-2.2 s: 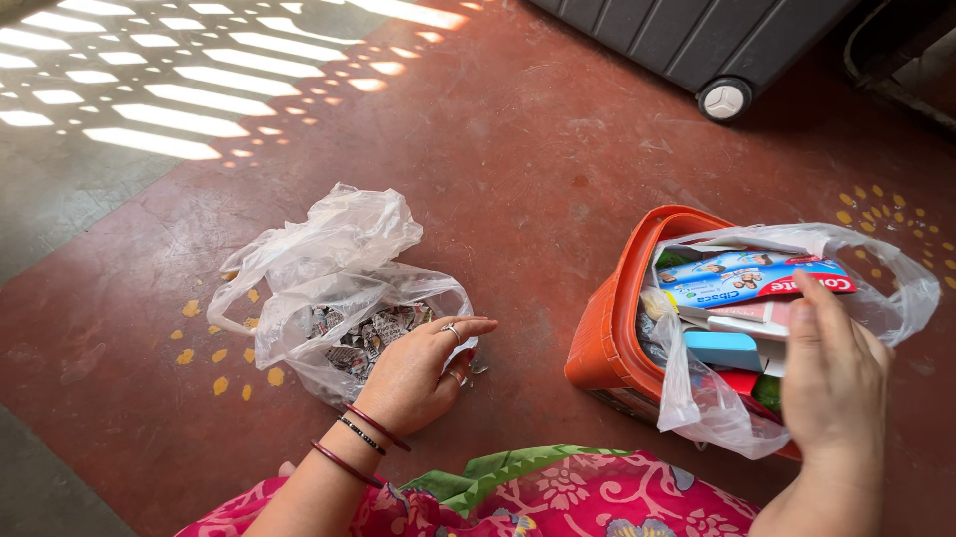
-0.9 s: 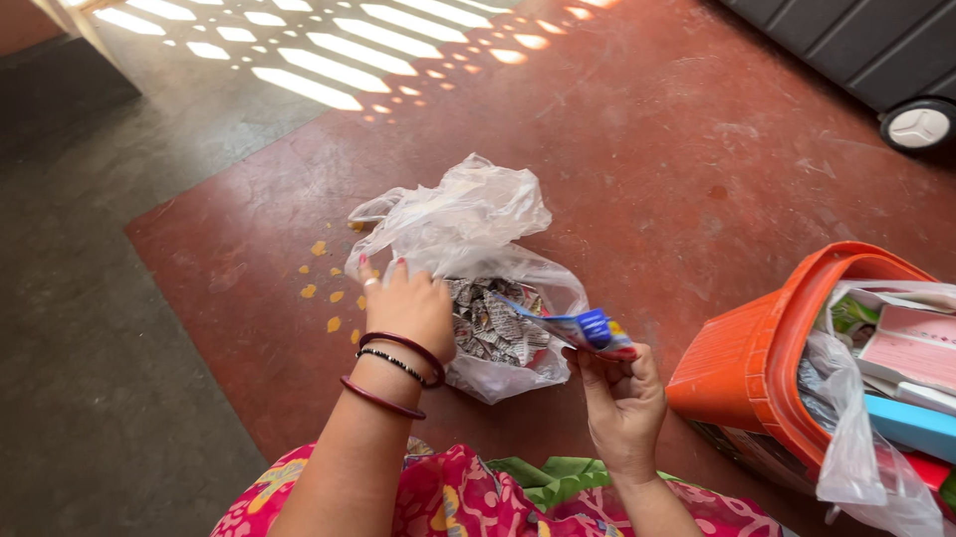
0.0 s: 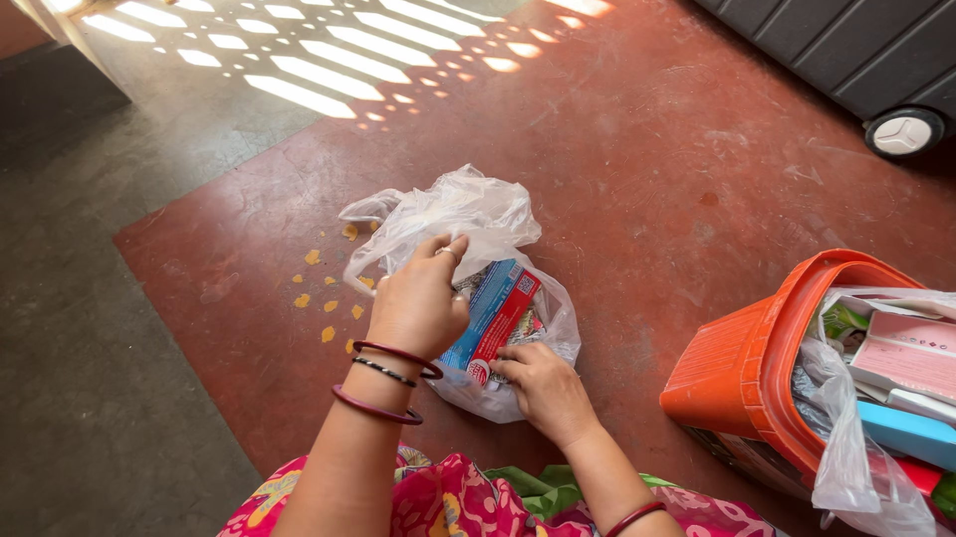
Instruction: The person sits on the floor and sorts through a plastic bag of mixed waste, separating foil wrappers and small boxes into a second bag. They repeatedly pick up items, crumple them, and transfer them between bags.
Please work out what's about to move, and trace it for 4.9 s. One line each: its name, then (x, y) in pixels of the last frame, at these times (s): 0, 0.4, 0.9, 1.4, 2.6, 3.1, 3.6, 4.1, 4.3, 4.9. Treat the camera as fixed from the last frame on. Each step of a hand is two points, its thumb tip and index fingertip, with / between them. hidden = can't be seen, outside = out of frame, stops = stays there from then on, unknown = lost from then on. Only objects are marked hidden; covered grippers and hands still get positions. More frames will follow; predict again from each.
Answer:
blue and red toothpaste box: (493, 318) (431, 332) stops
flattened pink carton: (908, 358) (908, 358) (908, 358) outside (488, 310) (487, 298) (491, 299) (480, 283) (483, 286) (487, 290)
translucent plastic bag with waste: (490, 328) (486, 323) (486, 323) (486, 323) (486, 323) (486, 323) (476, 321) (466, 313) (470, 314) (473, 317)
left hand: (454, 298)/(461, 241) (493, 283)/(510, 237) (589, 409)/(638, 339) (544, 395)/(582, 345) (470, 381)/(459, 366) (463, 386)/(474, 376) (489, 367)/(502, 346) (475, 355)/(481, 336) (472, 368)/(474, 335) (484, 406)/(487, 397)
right hand: (513, 376)/(494, 362) (564, 365)/(556, 344) outside outside (517, 376)/(505, 356) (496, 387)/(520, 345) (527, 395)/(528, 356) (539, 387)/(547, 355) (515, 385)/(540, 349) (519, 391)/(527, 367)

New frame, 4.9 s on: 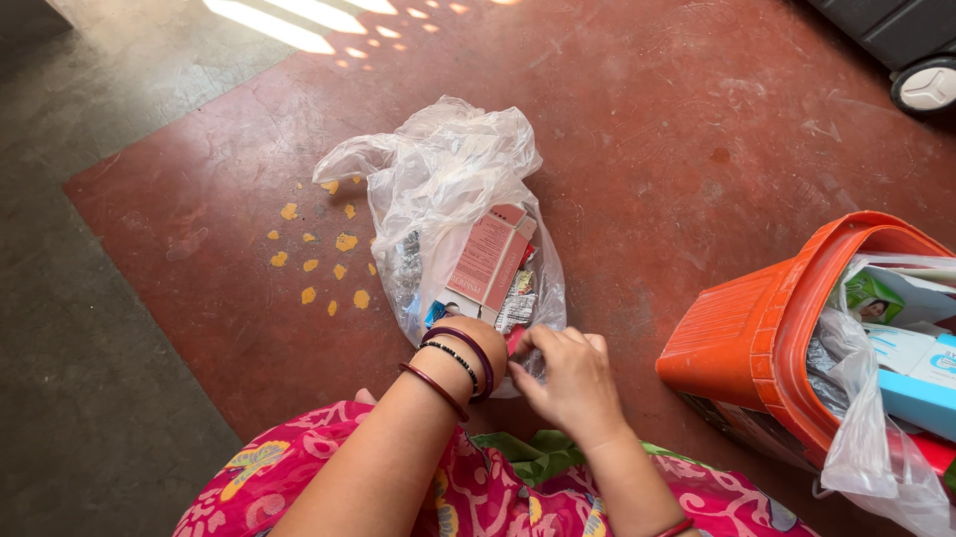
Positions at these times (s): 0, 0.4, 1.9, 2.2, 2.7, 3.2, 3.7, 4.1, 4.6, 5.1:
white and light blue carton: (911, 376) (911, 376) (911, 376) (911, 376) (911, 376) outside (633, 268) (551, 280) (514, 305) (533, 293)
translucent plastic bag with waste: (471, 286) (466, 288) (475, 278) (471, 279) (490, 281) (490, 281) (490, 281) (490, 281) (473, 272) (469, 289)
left hand: (479, 377)/(481, 367) (482, 392)/(484, 382) (483, 344)/(479, 330) (538, 382)/(523, 301) (561, 316)/(614, 281) (641, 386)/(691, 333) (515, 214)/(556, 221) (440, 296)/(433, 265) (444, 261)/(458, 234) (452, 281)/(485, 226)
right hand: (518, 364)/(528, 340) (545, 351)/(540, 301) (613, 328)/(600, 322) (608, 340)/(606, 293) (945, 421)/outside outside (648, 355)/(662, 319) (570, 327)/(581, 318) (511, 355)/(531, 350) (530, 334)/(542, 338)

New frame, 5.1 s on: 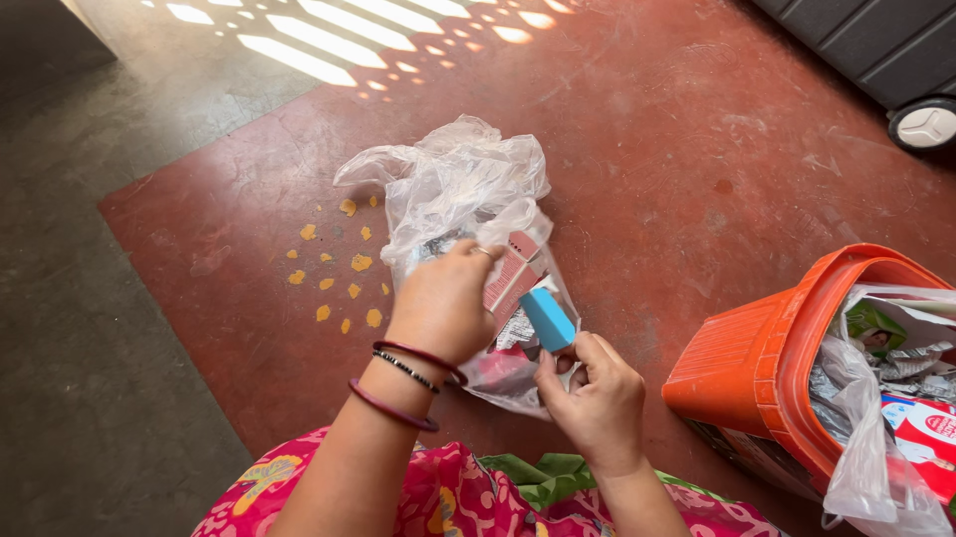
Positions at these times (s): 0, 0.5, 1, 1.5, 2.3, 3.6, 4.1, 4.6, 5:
white and light blue carton: (547, 316) (515, 313) (555, 323) stops
translucent plastic bag with waste: (485, 310) (511, 302) (531, 300) (528, 301) (556, 318) stops
crumpled newspaper scraps: hidden hidden hidden hidden outside (906, 360) outside (612, 327) (572, 305)
left hand: (469, 302)/(502, 251) (466, 256)/(465, 222) (439, 315)/(480, 272) (429, 292)/(447, 194) (617, 410)/(663, 354) (553, 273)/(567, 264) (559, 287)/(573, 274) (563, 277)/(593, 301) (548, 300)/(564, 280)
right hand: (543, 356)/(555, 360) (502, 398)/(504, 365) (592, 362)/(582, 365) (585, 393)/(574, 372) outside (891, 361)/(917, 341) outside (632, 368)/(646, 348) (623, 334)/(630, 315)

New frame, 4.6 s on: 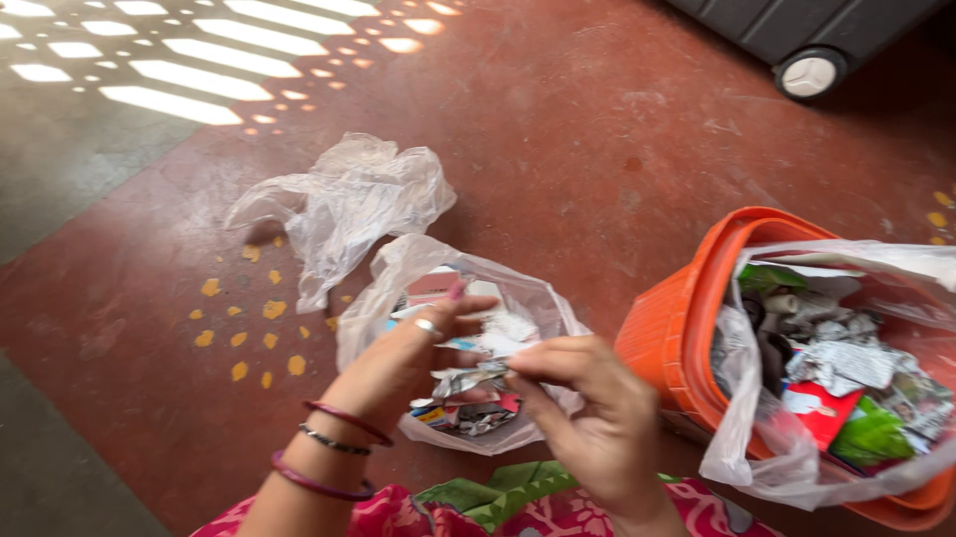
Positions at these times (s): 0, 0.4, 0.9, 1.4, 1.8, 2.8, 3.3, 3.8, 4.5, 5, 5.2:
empty translucent plastic bag: (356, 200) (356, 200) (356, 200) (356, 200) (356, 200) (127, 197) (189, 244) (251, 345) (267, 370) stops
crumpled newspaper scraps: (500, 343) (471, 321) (492, 342) (469, 344) (463, 321) (462, 304) stops
left hand: (449, 298)/(491, 312) (444, 322)/(458, 297) (475, 351)/(480, 335) (444, 337)/(479, 308) (464, 367)/(491, 302) (275, 243)/(261, 222) (315, 313)/(315, 305) (383, 406)/(377, 399) (484, 488)/(464, 480) (488, 330)/(486, 284) (472, 331)/(471, 286)
right hand: (521, 383)/(527, 362) (516, 345)/(517, 326) (520, 344)/(516, 318) (493, 364)/(486, 343) (494, 370)/(492, 323) (495, 347)/(487, 329) (501, 357)/(496, 343) (539, 416)/(536, 403) (536, 419)/(535, 385) (578, 431)/(580, 405) (855, 335)/(861, 313)

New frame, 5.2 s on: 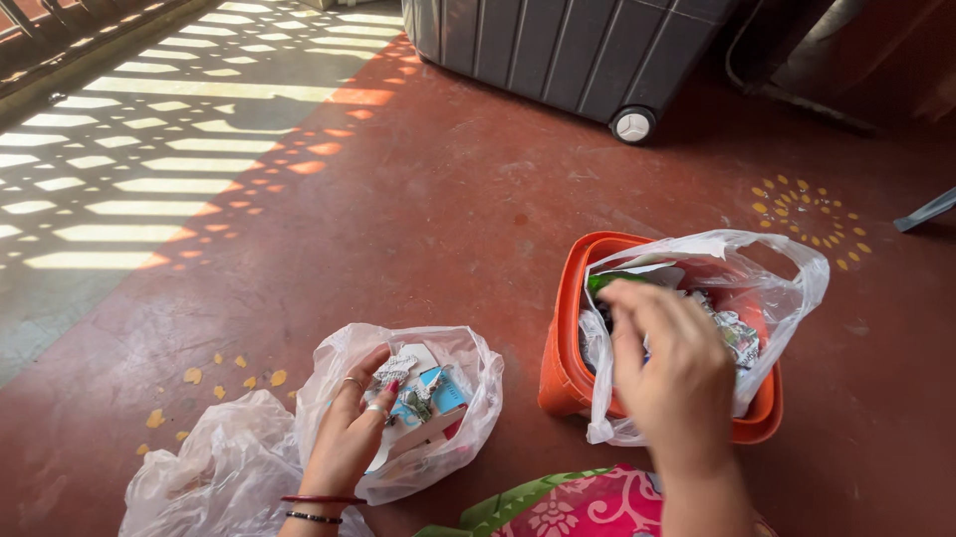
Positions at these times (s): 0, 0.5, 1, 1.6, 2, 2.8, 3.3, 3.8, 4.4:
dark brown cloth: (614, 337) (620, 321) (663, 297) (401, 395) (347, 359) (407, 381) stops
left hand: (388, 392)/(383, 355) (396, 400)/(400, 364) (391, 378)/(399, 360) (410, 410)/(409, 360) (352, 378)/(364, 353) (398, 401)/(315, 335) (376, 382)/(378, 353) (389, 390)/(389, 354) (390, 390)/(390, 355)
right hand: (619, 312)/(617, 296) (629, 308)/(646, 296) (705, 303)/(709, 286) (422, 376)/(416, 352) (426, 411)/(413, 389) (455, 406)/(431, 358) (620, 315)/(655, 268) (612, 325)/(623, 297) (624, 305)/(626, 286)

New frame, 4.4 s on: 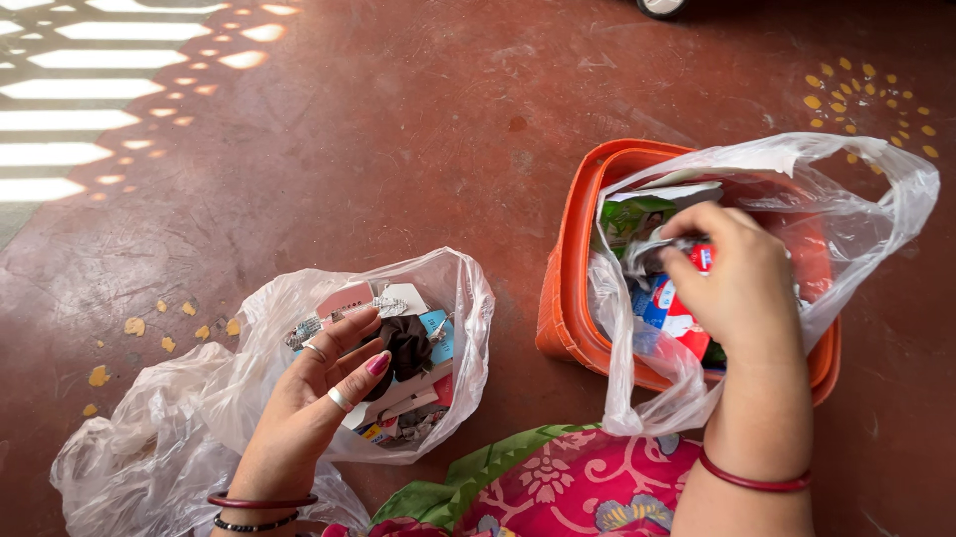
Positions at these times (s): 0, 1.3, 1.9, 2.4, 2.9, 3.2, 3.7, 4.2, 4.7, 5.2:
crumpled grey printed paper piece: (651, 257) (401, 321) (378, 323) (362, 310) (362, 310) (362, 310) (362, 310) (362, 310) hidden hidden
red and blue soap carton: (675, 306) (675, 306) (675, 306) (675, 306) (698, 294) (743, 281) (848, 293) (790, 265) (368, 336) (383, 350)
left hand: (373, 366)/(374, 317) (357, 369)/(358, 328) (367, 359)/(356, 338) (373, 371)/(383, 327) (394, 377)/(393, 335) (394, 378)/(395, 333) (394, 376)/(396, 336) (389, 369)/(390, 340) (296, 342)/(312, 293) (366, 351)/(360, 324)
right hand: (668, 252)/(672, 227) (425, 350)/(417, 336) (406, 349)/(407, 327) (732, 278)/(776, 261) (721, 269)/(748, 280) (806, 247)/(801, 265) outside/(913, 227) (940, 256)/(882, 210) (425, 354)/(413, 312) (433, 377)/(445, 347)

